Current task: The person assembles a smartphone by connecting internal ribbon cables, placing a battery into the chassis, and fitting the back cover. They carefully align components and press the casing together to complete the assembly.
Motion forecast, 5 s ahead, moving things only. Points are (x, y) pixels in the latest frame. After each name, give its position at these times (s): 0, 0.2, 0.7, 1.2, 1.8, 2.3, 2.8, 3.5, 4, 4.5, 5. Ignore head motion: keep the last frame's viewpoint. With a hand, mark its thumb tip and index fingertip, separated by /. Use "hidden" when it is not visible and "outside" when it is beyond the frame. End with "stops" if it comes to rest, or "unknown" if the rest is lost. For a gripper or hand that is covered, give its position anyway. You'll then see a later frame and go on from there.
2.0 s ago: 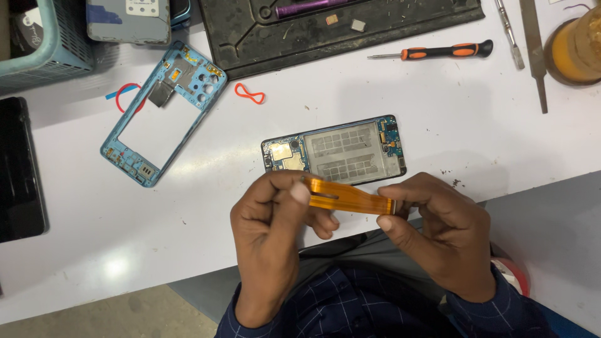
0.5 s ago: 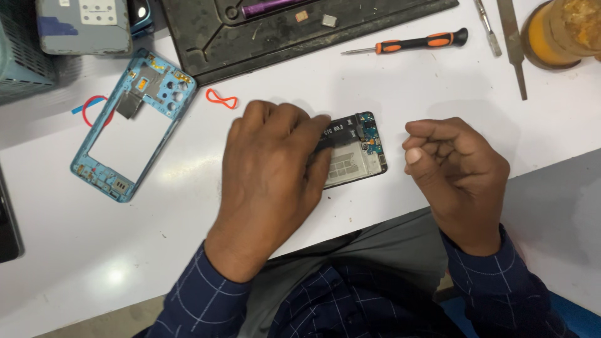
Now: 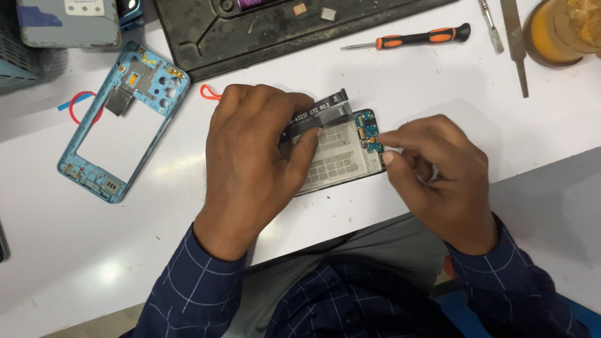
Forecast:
black and orange ribbon cable: (310, 116) (307, 118) (312, 126) (321, 134) (328, 137) (329, 142) (331, 142) (335, 140) (337, 139) stops
opened smartphone chassis: (324, 158) (320, 158) (319, 160) (328, 162) (338, 162) (341, 164) (342, 166) (345, 165) stops
left hand: (313, 133)/(308, 106) (308, 135)/(303, 107) (313, 142)/(310, 115) (319, 148)/(318, 123) (326, 156)/(326, 129) (328, 158)/(328, 132) (331, 158)/(331, 132) (334, 156)/(330, 133) (336, 155)/(333, 133) stops
right hand: (388, 156)/(385, 139) (371, 142)/(375, 122) (370, 131)/(378, 120) (371, 130)/(378, 120) (371, 132)/(378, 122) (369, 132)/(376, 123) (366, 134)/(377, 123) (370, 135)/(379, 121) stops

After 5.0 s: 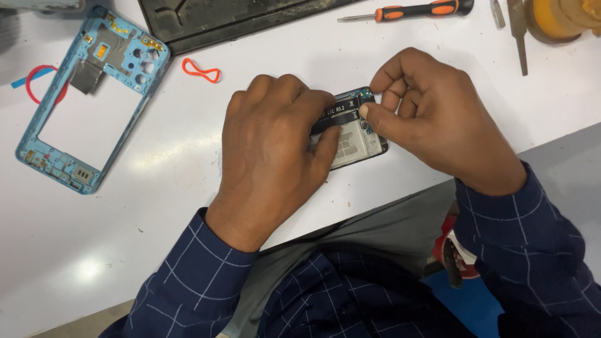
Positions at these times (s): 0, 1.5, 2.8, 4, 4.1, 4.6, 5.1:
black and orange ribbon cable: (333, 115) (332, 115) (320, 110) (323, 121) (315, 125) stops
opened smartphone chassis: (344, 141) (346, 141) (335, 152) stops
left hand: (334, 130)/(329, 108) (335, 131)/(329, 111) (339, 108)/(321, 107) (316, 123)/(308, 112) (300, 136)/(292, 120) (287, 148)/(282, 130) (316, 151)/(319, 117)
right hand: (367, 113)/(376, 98) (370, 110)/(377, 95) (359, 102)/(370, 103) (362, 108)/(369, 105) (360, 108)/(369, 106) (359, 107)/(368, 102) (364, 99)/(364, 99)

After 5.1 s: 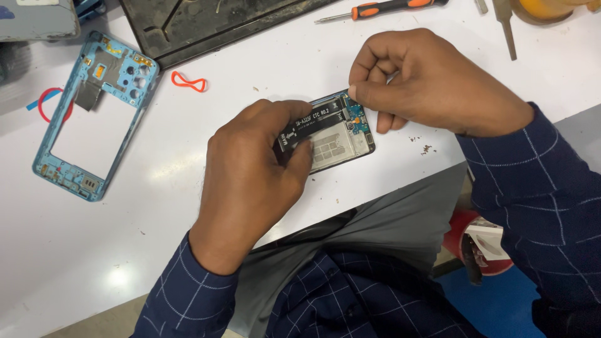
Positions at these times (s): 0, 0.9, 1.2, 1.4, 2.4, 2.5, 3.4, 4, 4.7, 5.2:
left hand: (308, 146)/(308, 112) (315, 135)/(310, 110) stops
right hand: (356, 92)/(358, 92) (366, 106)/(357, 93) (369, 110)/(353, 99) (369, 111)/(352, 100) (371, 127)/(353, 105) (373, 129)/(353, 106) (376, 108)/(360, 95) (379, 113)/(357, 98) (376, 118)/(352, 105) (378, 126)/(350, 104)

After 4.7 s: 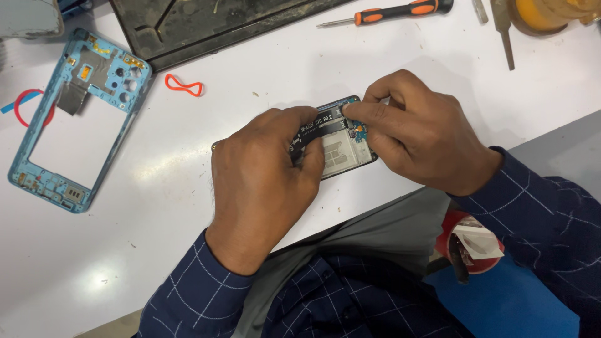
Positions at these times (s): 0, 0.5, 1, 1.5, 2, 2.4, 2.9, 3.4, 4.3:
black and orange ribbon cable: (314, 127) (310, 128) (310, 129) (311, 129) (301, 128) (316, 122) (286, 127) (297, 128) (305, 121)
opened smartphone chassis: (331, 148) (328, 148) (329, 150) (328, 148) (326, 150) (317, 156) (313, 157) (325, 152) (313, 162)
left hand: (317, 140)/(312, 117) (316, 142)/(313, 118) (315, 144)/(312, 120) (315, 142)/(312, 118) (312, 129)/(297, 103) (308, 123)/(291, 101) (302, 118)/(284, 96) (314, 124)/(308, 101) (321, 120)/(305, 116)
right hand: (375, 122)/(352, 110) (376, 130)/(350, 109) (382, 122)/(350, 102) (379, 130)/(350, 111) (379, 131)/(345, 110) (376, 125)/(344, 103) (375, 133)/(347, 122) (375, 138)/(346, 129) (348, 114)/(349, 107)

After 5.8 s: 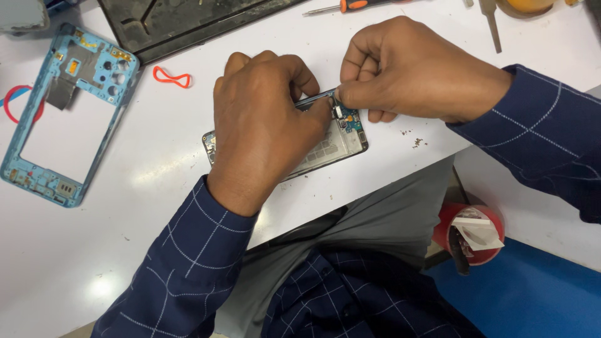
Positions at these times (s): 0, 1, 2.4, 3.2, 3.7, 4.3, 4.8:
black and orange ribbon cable: (306, 104) (305, 103) (290, 118) (285, 102) (282, 93) (295, 106) (293, 108)
opened smartphone chassis: (317, 146) (317, 144) (292, 138) (259, 139) (258, 138) (269, 136) (272, 135)
left hand: (325, 107)/(305, 99) (321, 99)/(308, 89) (272, 166)/(258, 122) (251, 172)/(202, 108) (260, 173)/(192, 105) (270, 167)/(230, 112) (271, 159)/(248, 113)
right hand: (343, 97)/(355, 92) (342, 91)/(356, 89) (354, 98)/(348, 76) (288, 136)/(255, 119) (294, 121)/(260, 119) (287, 130)/(264, 98) (285, 123)/(266, 104)

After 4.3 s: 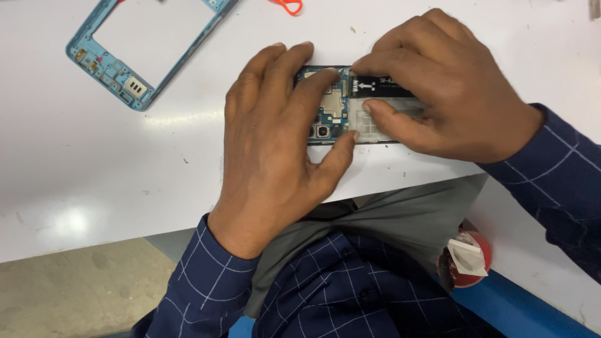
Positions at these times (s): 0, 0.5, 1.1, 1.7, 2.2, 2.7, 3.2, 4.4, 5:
black and orange ribbon cable: (390, 87) (387, 89) (386, 76) (384, 76) (389, 78) (392, 80) (392, 79) (397, 100) (403, 107)
left hand: (348, 138)/(330, 75) (354, 130)/(345, 81) (341, 137)/(323, 57) (342, 139)/(325, 63) stops
right hand: (372, 109)/(364, 71) (370, 101)/(366, 78) (368, 102)/(349, 88) (366, 102)/(350, 87) (368, 105)/(350, 91) (372, 112)/(350, 96) (374, 109)/(350, 96) (375, 112)/(356, 92) (380, 111)/(358, 96)

